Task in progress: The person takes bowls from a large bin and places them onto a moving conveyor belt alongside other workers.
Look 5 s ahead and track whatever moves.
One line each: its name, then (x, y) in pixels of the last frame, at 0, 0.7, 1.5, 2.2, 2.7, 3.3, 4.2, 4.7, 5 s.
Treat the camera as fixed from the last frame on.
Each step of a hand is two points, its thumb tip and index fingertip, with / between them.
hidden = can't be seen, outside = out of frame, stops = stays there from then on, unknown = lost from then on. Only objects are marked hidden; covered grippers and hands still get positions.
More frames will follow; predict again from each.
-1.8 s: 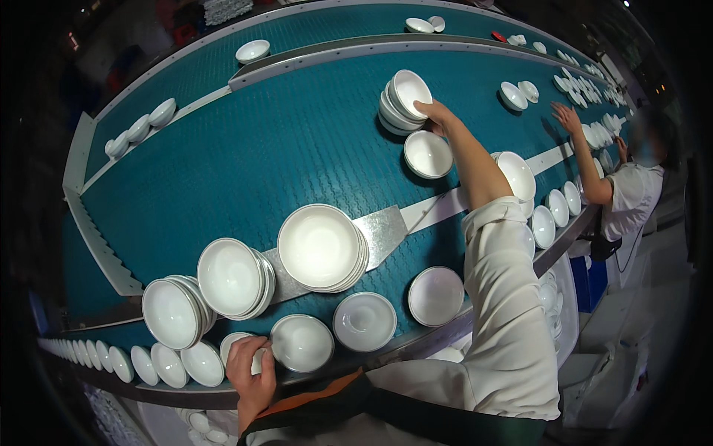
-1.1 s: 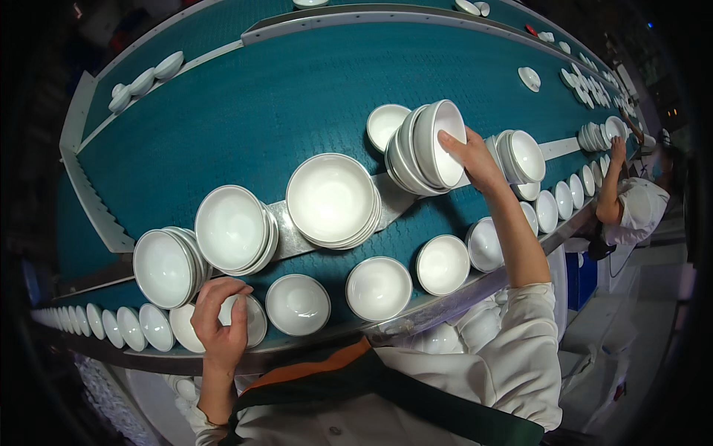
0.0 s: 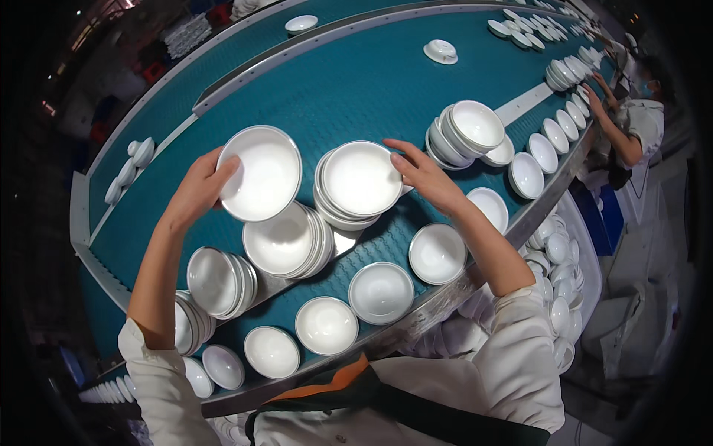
wide white bowl: (260, 173) (275, 252) stops
white bowl: (499, 152) (495, 143) (356, 345) (310, 343) (308, 361) (271, 365) (313, 358) (315, 375) (303, 387)
white bowl: hidden (429, 122) (429, 122) (429, 122) (429, 122) (416, 100) (306, 397) (321, 411) (295, 415)
left hand: (238, 157)/(245, 165) (239, 214)/(229, 199) (321, 321)/(348, 312) (282, 334)/(301, 319) (277, 351)/(301, 333) (231, 361)/(257, 336) (276, 342)/(304, 330) (300, 366)/(309, 337) (290, 380)/(294, 354)
right hand: (392, 155)/(385, 145) (481, 157)/(485, 150) (406, 337)/(401, 308) (412, 268)/(421, 245) (404, 246)/(405, 228) (405, 119)/(409, 105) (320, 371)/(303, 328) (330, 363)/(329, 342) (318, 370)/(321, 352)

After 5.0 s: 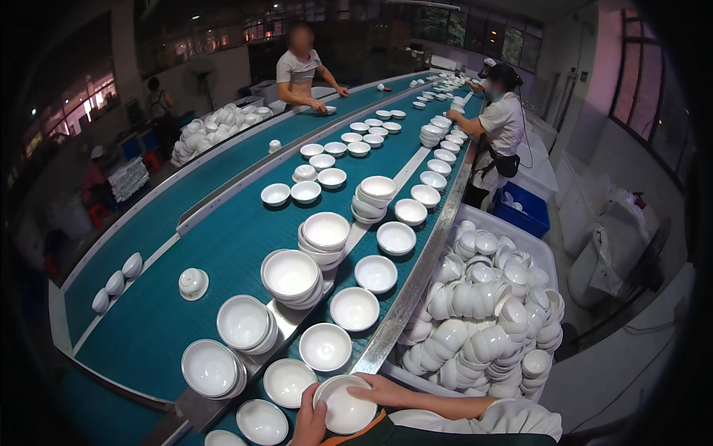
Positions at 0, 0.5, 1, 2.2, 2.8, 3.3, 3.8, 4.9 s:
white bowl: (341, 407) (315, 405) (372, 392) (349, 402) (343, 415) (314, 411) (250, 309) hidden
white bowl: (345, 404) (336, 405) (357, 407) (336, 416) (362, 400) (336, 399) (256, 298) (289, 291)
left hand: (326, 399)/(320, 385) (289, 415)/(294, 400) (319, 433)/(316, 426) (211, 445)/(196, 443) (234, 434)/(217, 427) (240, 426)/(222, 417) (232, 426)/(210, 415) (251, 409)/(238, 396)
right hand: (347, 390)/(342, 385) (324, 389)/(316, 386) (345, 399)/(332, 406) (330, 419)/(316, 421) (335, 419)/(322, 421) (309, 402)/(304, 400) (255, 285)/(257, 278) (358, 344)/(348, 342)

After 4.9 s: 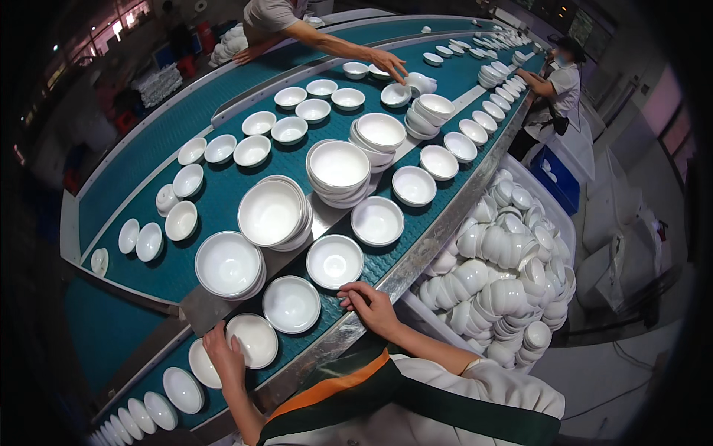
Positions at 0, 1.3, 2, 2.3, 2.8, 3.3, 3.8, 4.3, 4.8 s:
white bowl: hidden (394, 108) (357, 119) (387, 125) (382, 84) (341, 209) (339, 195) (359, 178) hidden
white bowl: hidden (416, 90) (416, 90) (416, 90) (401, 73) (351, 201) (357, 187) (378, 181) hidden
white bowl: hidden (444, 96) (401, 74) (375, 94) (386, 91) (372, 102) (327, 75) (353, 159) (343, 181)
white bowl: hidden (418, 71) (418, 71) (418, 71) (415, 70) (402, 89) (380, 60) (425, 145) hidden
left hand: (233, 339)/(223, 324) (366, 103)/(346, 106) (353, 109)/(345, 115) (382, 114)/(377, 118) (380, 77)/(370, 81) (320, 229)/(295, 243) (324, 199)/(333, 212) (343, 174)/(323, 183) (423, 201)/(416, 198)
right hand: (351, 293)/(342, 288) (451, 86)/(456, 83) (410, 69)/(404, 70) (382, 94)/(375, 92) (395, 93)/(393, 99) (377, 99)/(368, 102) (331, 70)/(317, 72) (352, 131)/(323, 126) (487, 200)/(475, 206)

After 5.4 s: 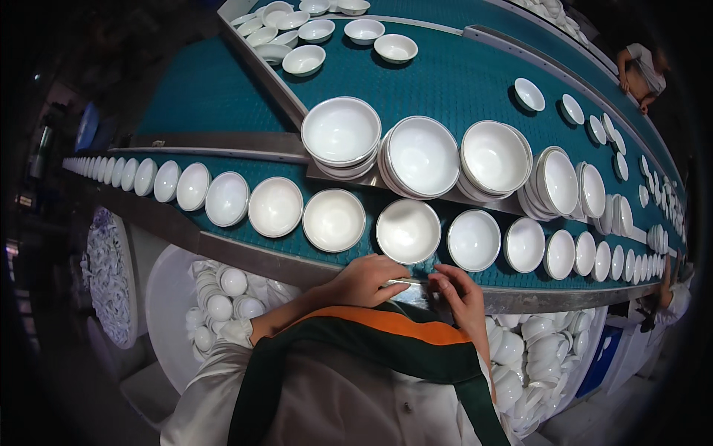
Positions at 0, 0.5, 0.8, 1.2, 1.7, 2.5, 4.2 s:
left hand: (403, 290)/(405, 278) (354, 225)/(350, 202) (325, 212)/(323, 188) (350, 218)/(354, 198) (438, 254)/(446, 228) (432, 234)/(439, 207) (339, 210)/(345, 194)
right hand: (441, 281)/(437, 267) (454, 275)/(451, 261) (474, 274)/(474, 262) (478, 267)/(480, 254) (502, 266)/(511, 253) (481, 268)/(491, 252) unknown

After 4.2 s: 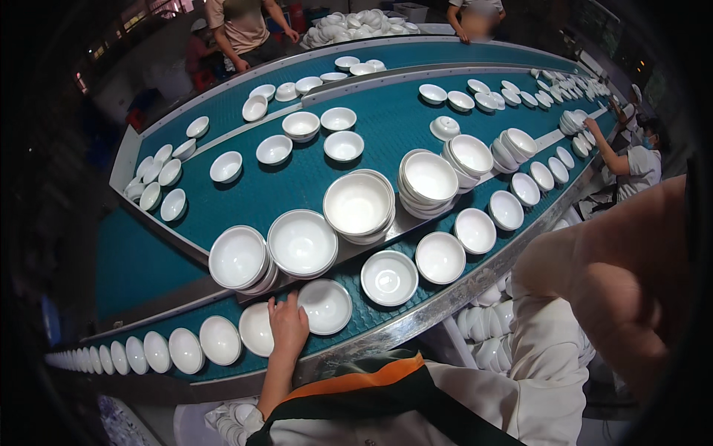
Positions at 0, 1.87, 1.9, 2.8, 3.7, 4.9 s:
left hand: (301, 311)/(296, 296) (274, 307)/(270, 290) (272, 307)/(268, 290) (297, 307)/(289, 288) (291, 296)/(288, 282) (302, 294)/(295, 279)

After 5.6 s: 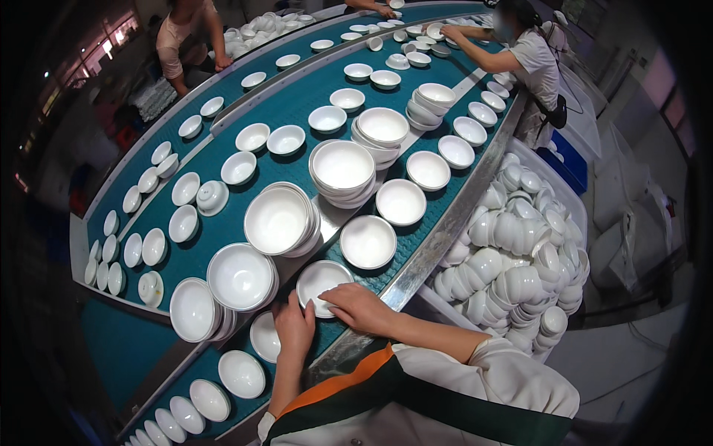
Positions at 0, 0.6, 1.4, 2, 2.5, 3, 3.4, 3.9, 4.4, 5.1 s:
left hand: (308, 309)/(295, 294) (316, 301)/(300, 284) (317, 297)/(304, 276) (333, 290)/(314, 268) (332, 300)/(313, 277) (318, 303)/(305, 282) (337, 290)/(321, 271) (342, 295)/(323, 272) (314, 308)/(301, 286) (319, 306)/(306, 284)
right hand: (334, 310)/(324, 297) (340, 301)/(332, 287) (362, 272)/(356, 257) (360, 291)/(352, 282) (376, 266)/(370, 254) (383, 264)/(377, 253) (365, 294)/(357, 286) (374, 279)/(366, 270) (386, 262)/(378, 249) (393, 252)/(387, 235)

